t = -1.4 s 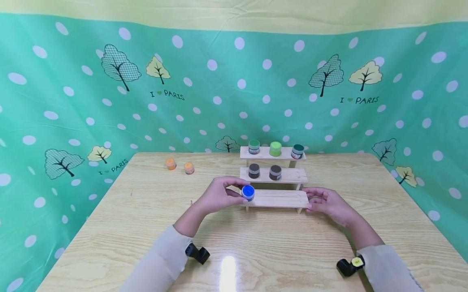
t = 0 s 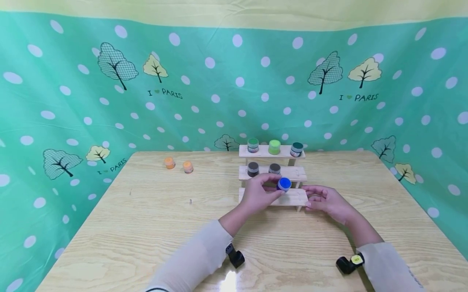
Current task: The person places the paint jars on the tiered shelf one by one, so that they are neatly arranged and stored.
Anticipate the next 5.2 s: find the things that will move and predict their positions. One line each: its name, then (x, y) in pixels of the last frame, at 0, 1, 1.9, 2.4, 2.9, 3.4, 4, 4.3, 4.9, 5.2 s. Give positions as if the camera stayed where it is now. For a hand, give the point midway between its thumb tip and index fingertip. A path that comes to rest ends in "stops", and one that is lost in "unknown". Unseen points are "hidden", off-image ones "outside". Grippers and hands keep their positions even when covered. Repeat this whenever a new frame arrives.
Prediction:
blue paint jar: (284, 185) (296, 177) (296, 172) stops
left hand: (282, 186) (293, 179) (294, 180) (286, 185) (273, 181) (265, 183) (253, 184) (245, 185) (226, 182) (213, 180)

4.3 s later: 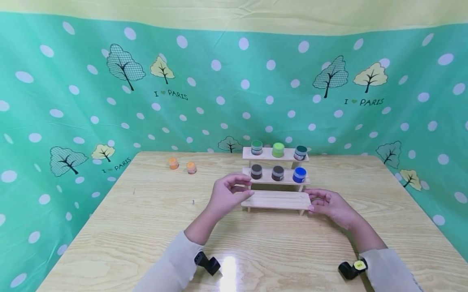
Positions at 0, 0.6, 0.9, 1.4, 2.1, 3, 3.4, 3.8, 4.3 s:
left hand: (249, 187) (230, 183) (217, 181) (199, 178) (188, 171) stops

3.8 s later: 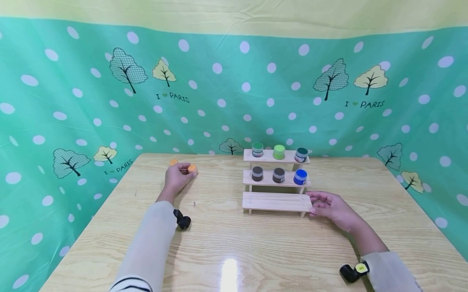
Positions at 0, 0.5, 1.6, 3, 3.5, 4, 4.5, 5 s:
orange paint jar: (192, 170) (192, 172) (200, 176) (225, 182) (239, 186) (254, 189) (264, 196) (268, 199)
left hand: (189, 170) (189, 171) (198, 177) (223, 183) (237, 186) (253, 191) (263, 198) (267, 201)

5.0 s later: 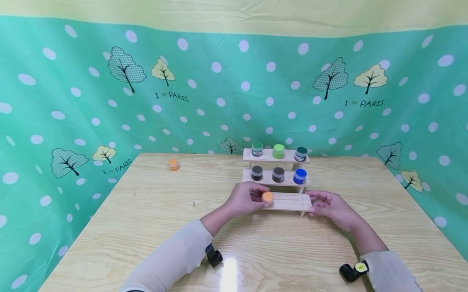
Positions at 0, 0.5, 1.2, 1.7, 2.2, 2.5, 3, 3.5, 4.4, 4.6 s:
left hand: (267, 201) (268, 200) (259, 196) (245, 193) (232, 189) (223, 187) (205, 179) (188, 173) (170, 164) (167, 162)

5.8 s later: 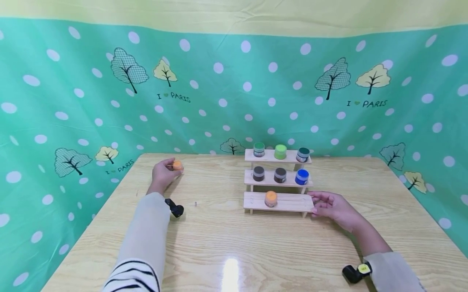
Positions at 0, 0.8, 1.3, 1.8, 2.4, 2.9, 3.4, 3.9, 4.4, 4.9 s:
orange paint jar: (178, 165) (182, 169) (183, 171) (190, 176) (201, 184) (210, 190) (221, 196) (236, 200) (255, 204) (270, 204)
left hand: (174, 166) (179, 169) (180, 172) (188, 176) (199, 185) (209, 192) (220, 198) (235, 202) (256, 207) (270, 205)

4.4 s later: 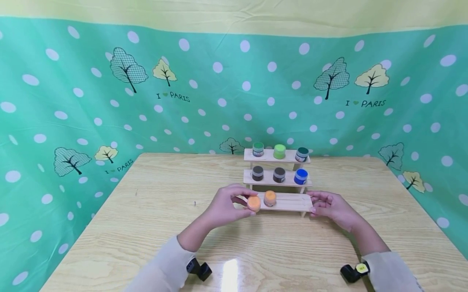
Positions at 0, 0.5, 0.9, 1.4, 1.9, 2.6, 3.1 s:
orange paint jar: (254, 204) (268, 203) (281, 202) (290, 198) stops
left hand: (254, 206) (268, 205) (282, 204) (289, 199) (290, 200) (291, 198) (284, 197)

